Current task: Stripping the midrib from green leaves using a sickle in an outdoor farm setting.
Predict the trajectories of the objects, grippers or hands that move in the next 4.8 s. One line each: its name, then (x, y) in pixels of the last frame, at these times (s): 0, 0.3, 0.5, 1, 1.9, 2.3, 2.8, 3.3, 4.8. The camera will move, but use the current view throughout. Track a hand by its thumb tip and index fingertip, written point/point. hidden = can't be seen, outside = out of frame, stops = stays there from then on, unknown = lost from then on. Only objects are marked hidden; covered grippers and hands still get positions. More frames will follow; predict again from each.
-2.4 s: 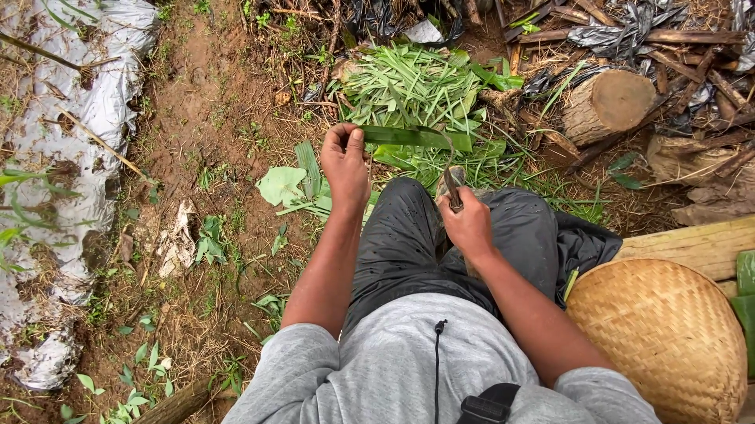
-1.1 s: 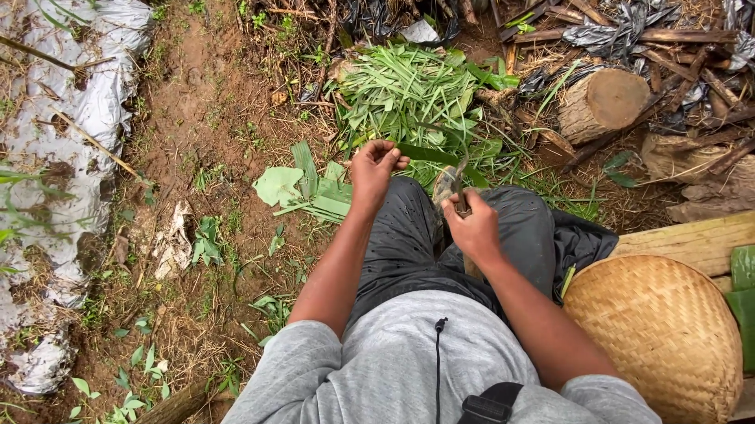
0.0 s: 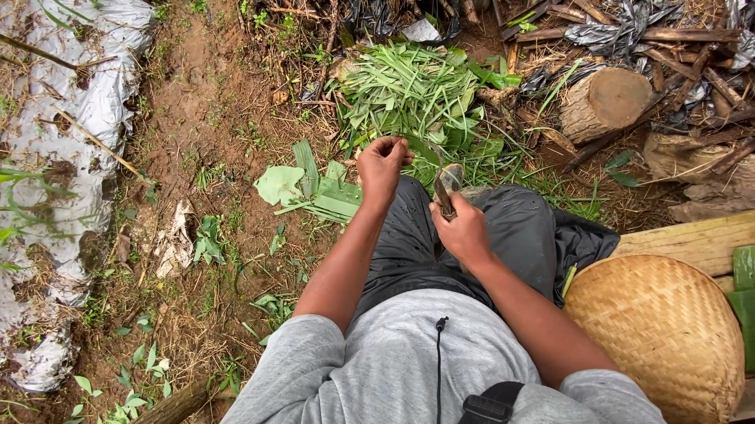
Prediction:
sickle with wooden handle: (440, 188) (440, 188) (441, 187) (439, 189) (447, 177) (447, 180) (492, 178) (490, 187) (453, 212)
long green leaf piece: (422, 150) (425, 145) (428, 145) (429, 146) (427, 133) (431, 135) (344, 95) (400, 138) (423, 172)
left hand: (405, 142)/(402, 143) (404, 141)/(403, 144) (404, 141)/(403, 142) (404, 141)/(401, 143) (395, 131)/(394, 132) (382, 131)/(384, 129) (277, 122)/(275, 117) (378, 143)/(380, 135) (416, 162)/(413, 162)
right hand: (434, 204)/(439, 206) (433, 204)/(439, 205) (433, 207)/(439, 206) (431, 205)/(439, 203) (440, 197)/(444, 196) (439, 199)/(443, 199) (476, 184)/(481, 185) (469, 195)/(475, 195) (442, 223)/(447, 219)

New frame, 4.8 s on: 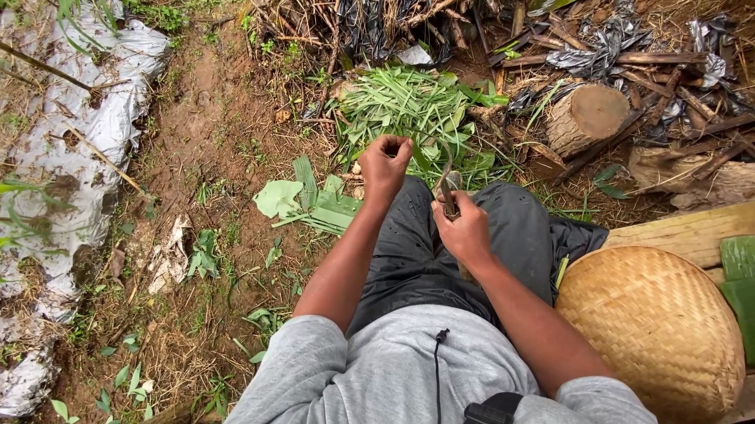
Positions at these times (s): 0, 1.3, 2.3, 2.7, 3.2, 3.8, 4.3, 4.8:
sickle with wooden handle: (446, 191) (440, 191) (438, 191) (436, 192) (431, 195) (430, 191) (462, 180) (453, 170)
long green leaf piece: (418, 155) (419, 150) (420, 152) (421, 153) (420, 156) (418, 148) (427, 167) (431, 198)
left hand: (411, 145)/(408, 146) (408, 143)/(405, 147) (406, 144)/(404, 146) (407, 145)/(404, 149) (407, 151)/(406, 153) (404, 146)/(401, 147) (411, 161)/(410, 160) (421, 167)/(422, 160)
right hand: (436, 201)/(441, 199) (432, 204)/(442, 199) (430, 208)/(441, 202) (431, 209)/(441, 203) (424, 210)/(435, 203) (422, 209)/(434, 198) (443, 191)/(444, 186) (433, 179)/(435, 176)

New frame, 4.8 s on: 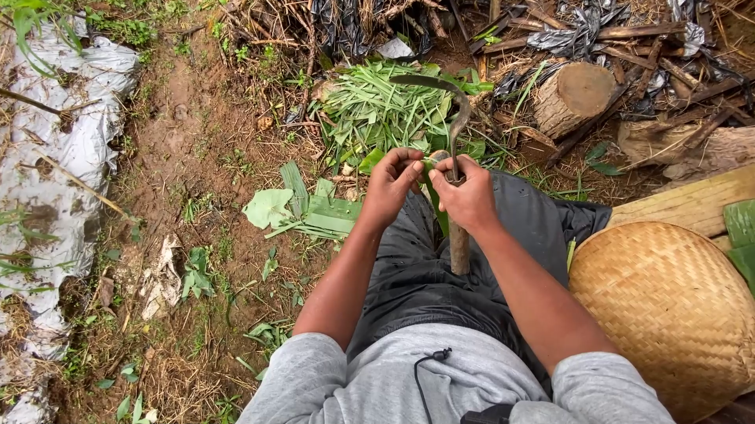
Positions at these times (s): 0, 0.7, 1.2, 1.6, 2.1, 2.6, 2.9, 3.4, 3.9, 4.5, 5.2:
sickle with wooden handle: (454, 163) (474, 164) (471, 158) (465, 167) (460, 174) (471, 171) (460, 175) (455, 176) (464, 175) (453, 175) (462, 174)
long green leaf piece: (434, 194) (425, 204) (432, 199) (426, 194) (433, 193) (420, 196) (427, 199) (428, 195) (432, 198) (417, 188) (387, 176)
left hand: (420, 163)/(420, 155) (399, 157)/(402, 161) (437, 205)/(430, 188) (430, 190)/(427, 185) (433, 194)/(428, 187) (412, 181)/(411, 182) (414, 176)/(412, 177) (420, 182)/(416, 178) (425, 190)/(421, 188) (421, 186)/(418, 183) (406, 181)/(404, 178)
right hand: (434, 174)/(435, 170) (444, 177)/(448, 175) (443, 166)/(447, 166) (437, 176)/(442, 169) (439, 184)/(441, 180) (449, 183)/(451, 179) (433, 181)/(440, 185) (433, 187)/(435, 189) (441, 186)/(442, 187) (431, 192)/(434, 187) (439, 189)/(441, 184)

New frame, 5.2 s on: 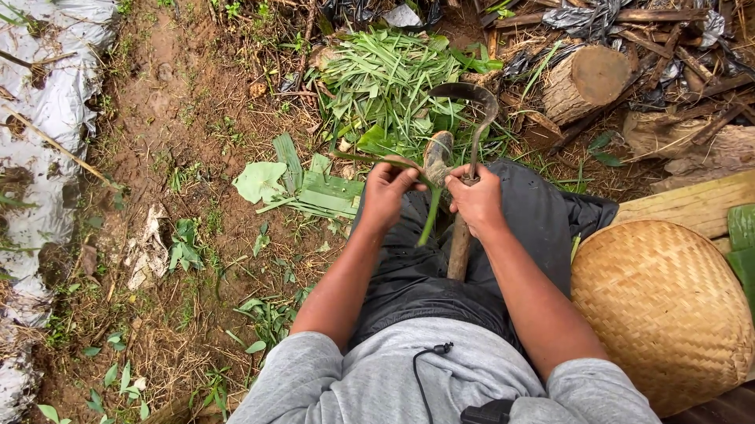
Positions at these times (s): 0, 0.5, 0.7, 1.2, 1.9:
sickle with wooden handle: (474, 164) (493, 164) (507, 167) (498, 166) (485, 163)
long green leaf piece: (395, 163) (279, 138) (280, 146) (448, 190) (455, 214)
thin green leaf strip: (431, 216) (435, 183) (473, 199) (456, 208) hidden
left hand: (415, 169)/(413, 165) (306, 147)/(300, 147) (292, 151)/(285, 151) (449, 193)/(447, 179) (457, 198)/(451, 182)
right hand: (448, 179)/(451, 173) (464, 180)/(470, 174) (475, 180)/(482, 177) (465, 180)/(474, 176) (456, 179)/(465, 173)

